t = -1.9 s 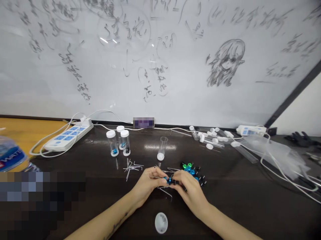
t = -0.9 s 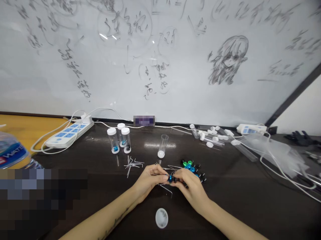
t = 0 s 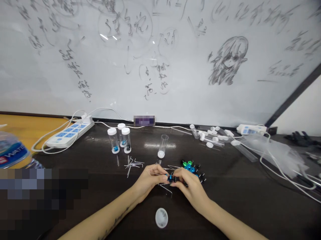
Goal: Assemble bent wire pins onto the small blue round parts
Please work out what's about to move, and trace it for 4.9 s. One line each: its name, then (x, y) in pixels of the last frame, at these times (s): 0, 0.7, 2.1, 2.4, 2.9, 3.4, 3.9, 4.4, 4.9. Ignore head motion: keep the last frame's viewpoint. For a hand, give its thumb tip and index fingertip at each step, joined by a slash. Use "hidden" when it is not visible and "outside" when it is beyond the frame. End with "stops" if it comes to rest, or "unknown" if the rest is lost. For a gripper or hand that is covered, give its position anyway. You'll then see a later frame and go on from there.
right hand: (173, 181)/(175, 181) (175, 177)/(177, 190) (173, 179)/(174, 185) (173, 179)/(173, 180) (173, 180)/(173, 180) (172, 181)/(175, 185) (173, 178)/(172, 173) (174, 178)/(173, 176) (173, 180)/(171, 173)

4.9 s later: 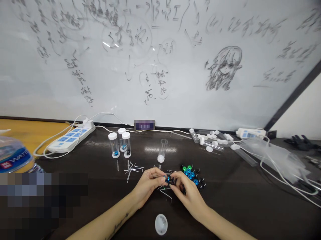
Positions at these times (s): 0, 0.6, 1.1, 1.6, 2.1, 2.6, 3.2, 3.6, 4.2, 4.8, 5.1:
left hand: (166, 179)/(165, 176) (166, 179)/(165, 177) (166, 179)/(166, 178) (167, 182)/(165, 178) (168, 185)/(166, 180) (168, 185)/(166, 180) (168, 184)/(166, 180) (169, 185)/(167, 180) (167, 181)/(165, 178) (167, 183)/(165, 179) (168, 184)/(166, 180)
right hand: (173, 185)/(171, 177) (172, 184)/(171, 180) (172, 185)/(171, 183) (172, 185)/(172, 183) (173, 186)/(173, 186) (173, 184)/(174, 187) (172, 181)/(175, 191) (175, 179)/(177, 195) (174, 182)/(172, 182) (173, 183)/(172, 184) (173, 182)/(175, 191)

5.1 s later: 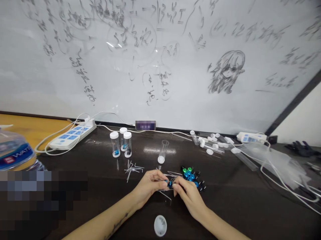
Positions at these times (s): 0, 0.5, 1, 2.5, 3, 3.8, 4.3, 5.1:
right hand: (174, 183)/(175, 192) (174, 185)/(173, 184) (173, 185)/(173, 185) (173, 184)/(172, 184) (173, 184)/(171, 183) (172, 187)/(171, 182) (173, 184)/(174, 193) (175, 181)/(176, 196)

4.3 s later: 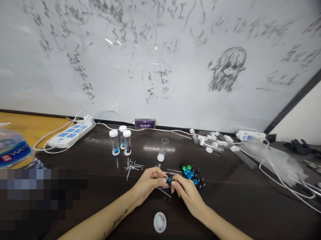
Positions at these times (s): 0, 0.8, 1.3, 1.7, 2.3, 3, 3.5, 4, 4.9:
right hand: (172, 181)/(173, 191) (174, 179)/(175, 194) (173, 181)/(172, 178) (174, 180)/(173, 191) (175, 179)/(173, 187) (171, 182)/(170, 183) (169, 182)/(169, 179) stops

